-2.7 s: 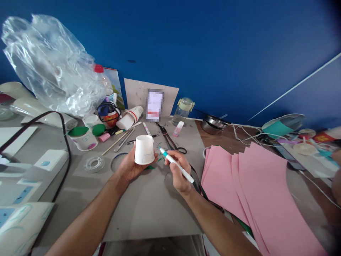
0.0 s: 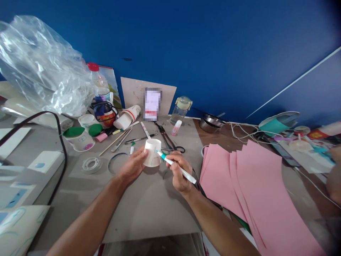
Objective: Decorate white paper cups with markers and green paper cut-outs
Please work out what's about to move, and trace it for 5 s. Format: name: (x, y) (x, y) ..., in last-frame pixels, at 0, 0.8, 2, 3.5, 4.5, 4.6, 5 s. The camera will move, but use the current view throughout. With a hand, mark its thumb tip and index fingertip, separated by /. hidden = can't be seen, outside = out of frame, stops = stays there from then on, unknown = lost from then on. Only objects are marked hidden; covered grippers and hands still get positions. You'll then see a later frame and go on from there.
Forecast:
white marker with teal band: (177, 167) (178, 162) (174, 168) (178, 164) (182, 163) (183, 156) (172, 154)
right hand: (173, 164)/(166, 160) (174, 158)/(169, 153) (169, 165)/(162, 161) (173, 161)/(166, 158) (178, 159)/(171, 154) (184, 155)/(177, 144) (164, 152)/(163, 144)

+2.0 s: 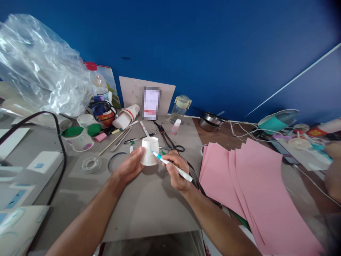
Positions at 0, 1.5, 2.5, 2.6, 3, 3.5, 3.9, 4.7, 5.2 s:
white paper cup: (150, 151) (150, 153) (150, 153) (150, 153) (152, 153) (158, 158) (159, 157) (151, 143) (150, 143)
white marker with teal band: (173, 166) (177, 163) (181, 161) (182, 155) (171, 153) (173, 150) (173, 151) (179, 158) (177, 156)
left hand: (144, 148)/(152, 147) (146, 149)/(153, 148) (144, 148)/(153, 146) (144, 148)/(154, 146) (145, 148)/(153, 145) (150, 150)/(161, 149) (162, 171)/(163, 149) (154, 155)/(155, 143) (152, 154)/(153, 142)
right hand: (169, 164)/(162, 160) (173, 160)/(165, 157) (177, 158)/(170, 153) (183, 154)/(176, 143) (163, 151)/(163, 143) (165, 149)/(165, 143) (167, 148)/(166, 143) (178, 157)/(168, 150) (171, 154)/(170, 149)

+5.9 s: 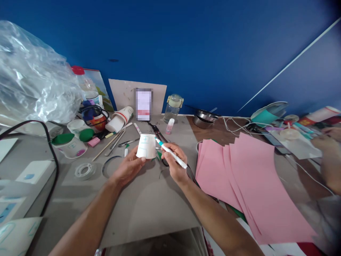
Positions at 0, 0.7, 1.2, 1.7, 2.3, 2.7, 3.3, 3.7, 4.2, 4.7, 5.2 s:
left hand: (147, 157)/(150, 144) (145, 156)/(149, 145) (146, 156)/(150, 145) (146, 156)/(149, 145) (145, 155)/(149, 144) (145, 156)/(150, 145) (143, 157)/(150, 145) stops

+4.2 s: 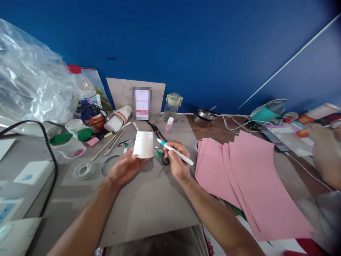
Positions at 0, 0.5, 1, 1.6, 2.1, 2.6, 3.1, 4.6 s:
white paper cup: (143, 145) (145, 145) (145, 146) (142, 145) (140, 145) (147, 149) (150, 146) (144, 146)
white marker with teal band: (175, 151) (171, 154) (171, 155) (172, 153) (177, 146) (164, 152) (166, 149) (170, 156)
left hand: (137, 154)/(146, 145) (140, 155)/(147, 145) (140, 155)/(148, 145) (134, 152)/(145, 146) (129, 153)/(144, 144) (140, 157)/(148, 142) (150, 161)/(151, 143) (142, 153)/(147, 145)
right hand: (169, 151)/(166, 146) (166, 155)/(162, 150) (165, 154)/(161, 150) (166, 152)/(163, 148) (175, 144)/(170, 136) (154, 156)/(154, 142) (150, 157)/(162, 138) (168, 157)/(163, 148)

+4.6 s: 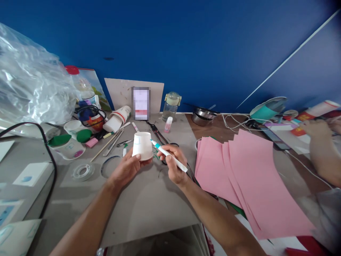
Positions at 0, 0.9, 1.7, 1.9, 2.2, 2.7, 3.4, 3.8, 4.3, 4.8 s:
left hand: (141, 153)/(146, 145) (142, 154)/(147, 145) (141, 156)/(148, 147) (140, 157)/(149, 147) (138, 158)/(149, 148) (136, 157)/(147, 146) (134, 156)/(145, 148) (129, 158)/(146, 149) (135, 154)/(146, 144) (136, 156)/(146, 145)

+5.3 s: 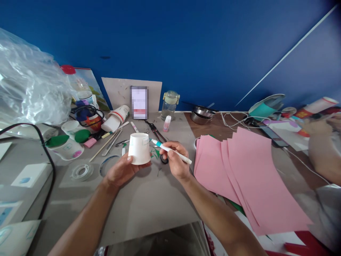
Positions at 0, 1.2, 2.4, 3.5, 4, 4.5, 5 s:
white paper cup: (139, 149) (138, 145) (136, 145) (147, 150) (145, 149) (148, 149) (144, 151)
white marker with teal band: (172, 151) (160, 161) (170, 148) (162, 147) (161, 149) (162, 145) (165, 145)
left hand: (133, 156)/(145, 146) (143, 154)/(130, 144) (142, 153)/(128, 144) (152, 161)/(148, 146) (151, 159)/(134, 141) (139, 151)/(145, 146) (139, 148)/(146, 148)
right hand: (169, 151)/(163, 146) (155, 162)/(150, 156) (166, 148)/(162, 138) (154, 157)/(155, 140) (148, 158)/(156, 138) (151, 155)/(157, 138) (155, 153)/(159, 136)

